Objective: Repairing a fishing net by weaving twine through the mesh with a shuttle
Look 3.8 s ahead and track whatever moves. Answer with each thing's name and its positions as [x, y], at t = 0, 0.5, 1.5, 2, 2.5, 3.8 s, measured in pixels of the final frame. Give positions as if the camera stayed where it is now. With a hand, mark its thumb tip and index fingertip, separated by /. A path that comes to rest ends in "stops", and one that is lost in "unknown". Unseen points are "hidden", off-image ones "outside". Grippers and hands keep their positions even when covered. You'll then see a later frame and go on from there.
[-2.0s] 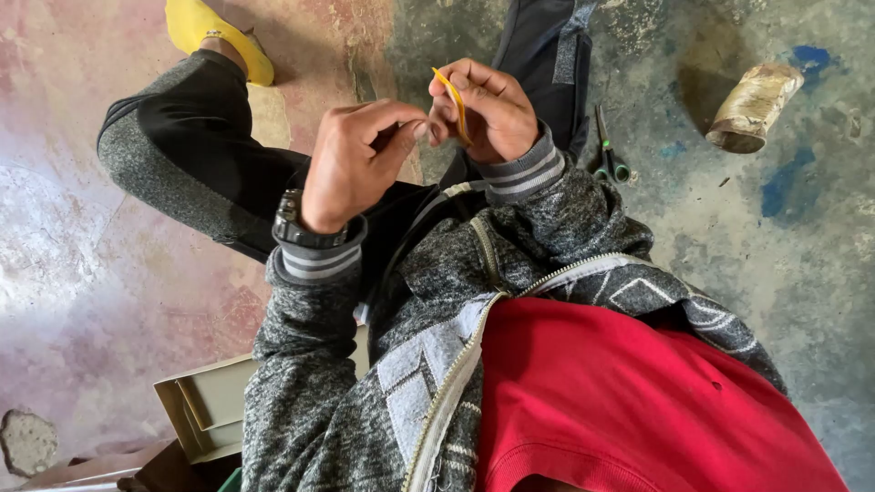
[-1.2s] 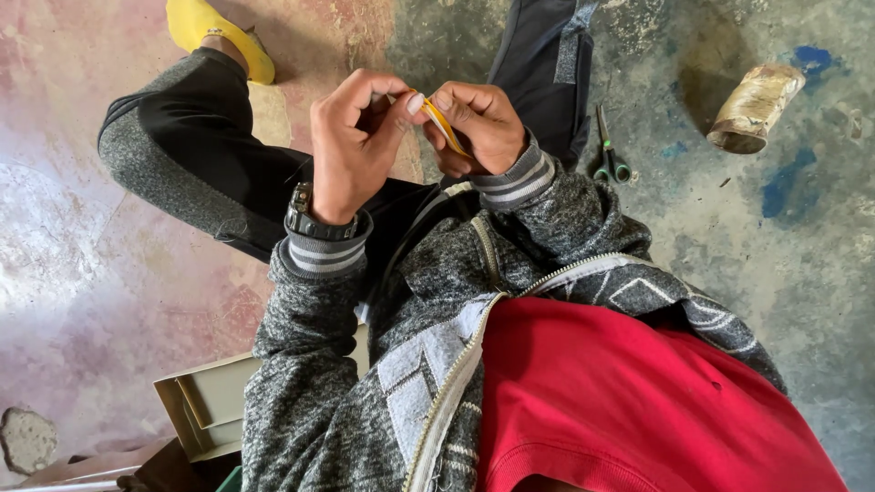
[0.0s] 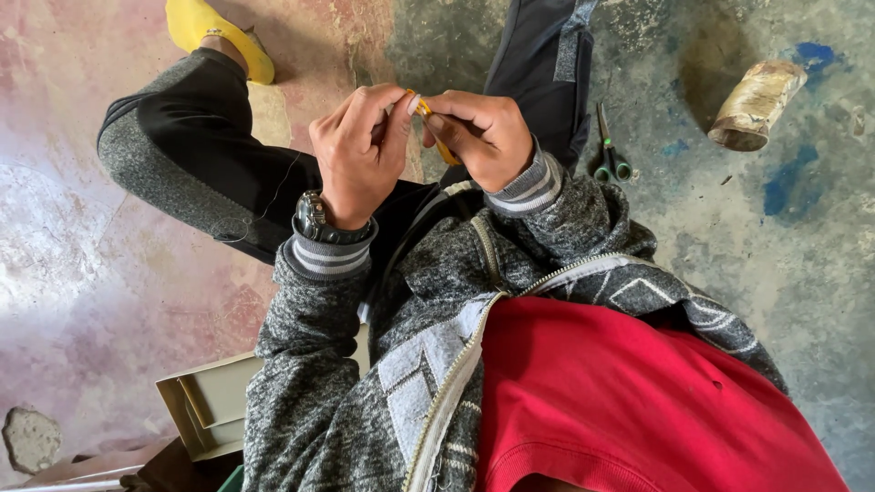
yellow plastic netting shuttle: [433, 127] [430, 123] [438, 112] [476, 79] [477, 77] [501, 99]
left hand: [410, 97]/[405, 103] [417, 101]/[408, 100] [425, 117]/[422, 94] [466, 139]/[471, 129] [460, 137]/[460, 127] [314, 99]/[306, 107]
right hand: [433, 120]/[410, 108] [431, 114]/[414, 123] [442, 95]/[422, 102] [485, 62]/[466, 70] [489, 62]/[466, 64] [504, 98]/[485, 100]

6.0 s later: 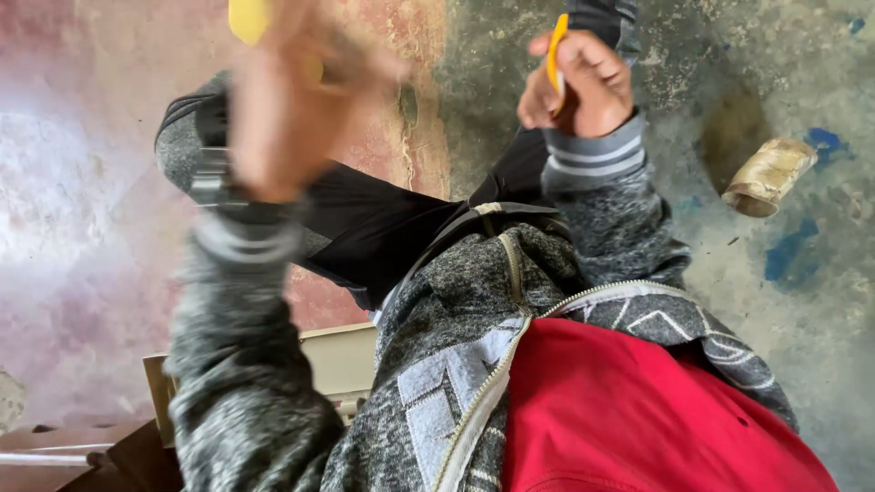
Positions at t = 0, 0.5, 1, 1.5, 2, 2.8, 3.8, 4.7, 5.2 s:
yellow plastic netting shuttle: [554, 57] [520, 72] [494, 97] [477, 117] [484, 111] [517, 71] [480, 97] hidden hidden
left hand: [322, 57]/[310, 30] [474, 110]/[468, 119] [456, 94]/[458, 92] [463, 88]/[455, 98] [466, 89]/[461, 103] [482, 125]/[485, 122] [488, 130]/[494, 127] [460, 114]/[460, 128] [464, 142]/[457, 150]
right hand: [565, 52]/[545, 50] [531, 67]/[504, 58] [500, 92]/[474, 86] [484, 113]/[459, 112] [490, 109]/[464, 105] [525, 72]/[502, 60] [517, 73]/[498, 71] [454, 156]/[444, 160] [485, 151]/[474, 135]

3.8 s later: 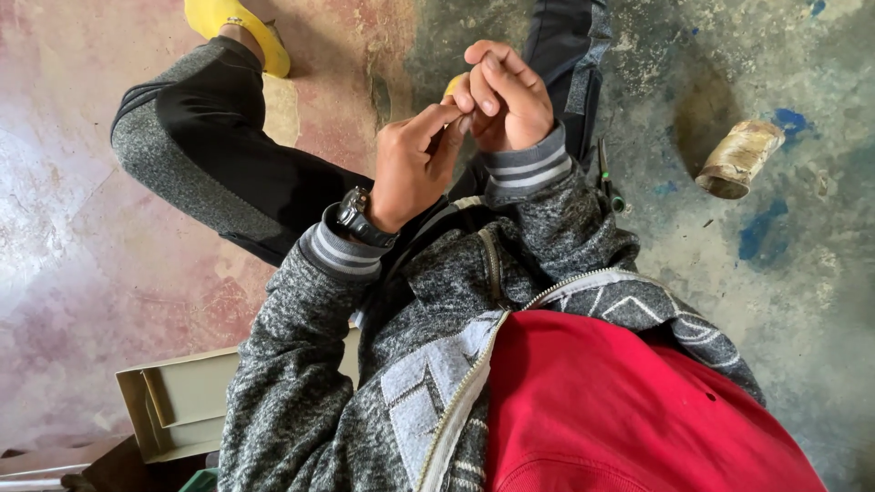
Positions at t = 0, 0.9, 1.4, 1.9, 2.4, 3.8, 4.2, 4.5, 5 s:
yellow plastic netting shuttle: [454, 86] hidden hidden hidden hidden [474, 60] [458, 83] [456, 82] [448, 91]
left hand: [464, 120]/[470, 116] [435, 104]/[436, 119] [441, 133]/[434, 142] [443, 134]/[438, 139] [446, 130]/[441, 147] [387, 101]/[388, 112] [419, 116]/[424, 69] [448, 116]/[453, 119] [443, 122]/[460, 127]
right hand: [491, 60]/[471, 57] [431, 148]/[422, 153] [464, 142]/[452, 125] [461, 118]/[460, 104] [461, 177]/[482, 129] [480, 42]/[486, 50] [464, 64]/[476, 65] [447, 86]/[460, 62] [470, 96]/[449, 67]

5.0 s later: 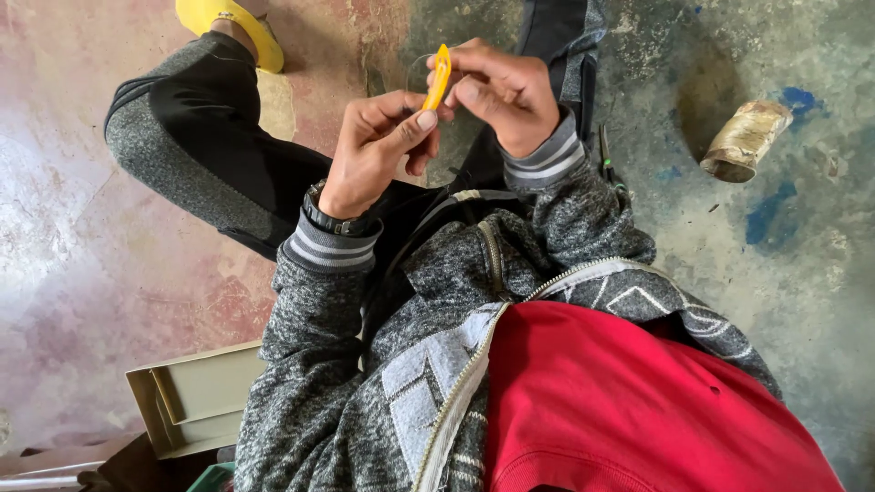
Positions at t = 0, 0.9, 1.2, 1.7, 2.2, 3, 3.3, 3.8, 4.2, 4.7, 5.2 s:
yellow plastic netting shuttle: [437, 82] [534, 29] [486, 75] [530, 57] [538, 49] [468, 99] [451, 114] [454, 106] [453, 118] [448, 105] [439, 105]
thin clear fishing twine: [416, 68] hidden hidden [474, 97] [491, 110] [464, 105] [458, 103] [447, 101] [449, 117] [448, 105] [453, 105]
left hand: [433, 114]/[452, 118] [442, 118]/[397, 45] [475, 117]/[459, 30] [454, 115]/[472, 120] [470, 130]/[482, 129] [454, 98]/[456, 83] [448, 99]/[442, 82] [427, 93]/[419, 77] [424, 91]/[415, 80] [439, 99]/[436, 87] [430, 92]/[428, 93]
right hand: [461, 86]/[439, 57] [554, 15]/[540, 16] [494, 73]/[482, 59] [544, 55]/[519, 43] [560, 40]/[533, 37] [470, 93]/[444, 81] [460, 116]/[446, 85] [465, 102]/[452, 90] [464, 116]/[450, 108] [454, 106]/[445, 96] [436, 113]/[430, 102]

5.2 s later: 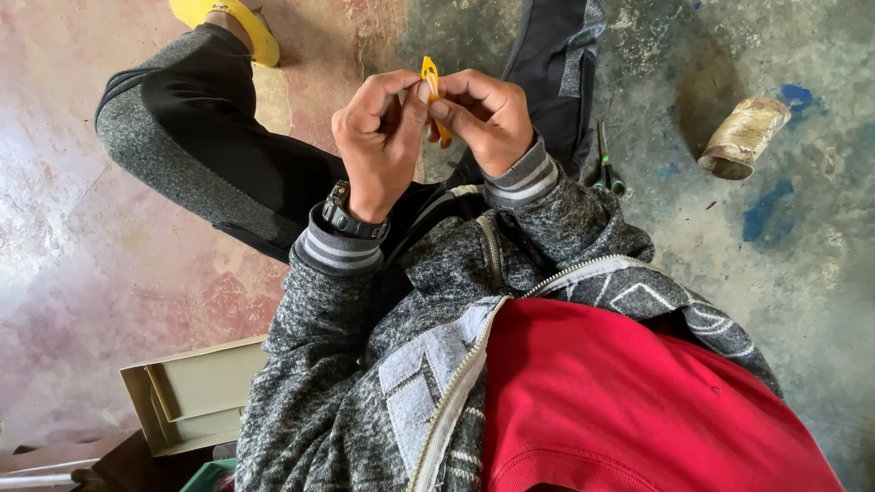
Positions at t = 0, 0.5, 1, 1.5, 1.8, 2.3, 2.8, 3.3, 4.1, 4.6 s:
yellow plastic netting shuttle: [435, 98] [451, 74] [468, 57] [474, 56] [479, 62] [461, 96] [450, 98] [441, 98] stops
left hand: [425, 86]/[423, 86] [439, 105]/[439, 86] [454, 129]/[457, 119] [456, 128]/[459, 118] [442, 117]/[447, 106] [440, 71]/[445, 85] [436, 77]/[438, 88] [425, 76]/[419, 86] [420, 67]/[410, 79] [421, 70]/[412, 79]
right hand: [432, 107]/[426, 96] [449, 72]/[445, 63] [471, 56]/[461, 51] [480, 56]/[465, 54] [484, 66]/[454, 65] [465, 95]/[441, 110] [470, 99]/[434, 113] [453, 114]/[422, 94] [450, 114]/[425, 110] [451, 112]/[428, 113]

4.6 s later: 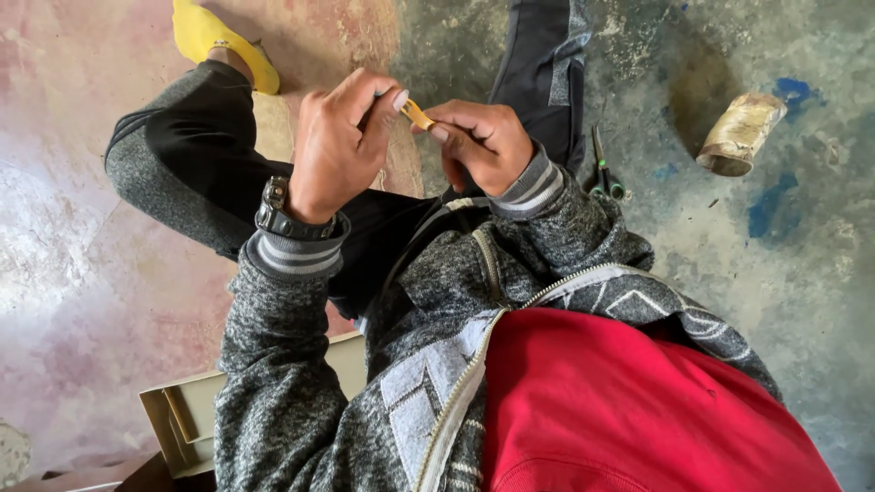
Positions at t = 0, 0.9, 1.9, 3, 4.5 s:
yellow plastic netting shuttle: [421, 119] [427, 110] [429, 94] [436, 103] [444, 88]
left hand: [402, 89]/[394, 99] [406, 99]/[403, 99] [408, 86]/[406, 84] [415, 95]/[374, 140] [425, 114]/[425, 111]
right hand: [433, 127]/[412, 129] [440, 117]/[418, 115] [442, 104]/[419, 107] [451, 115]/[431, 110] [462, 102]/[440, 93]

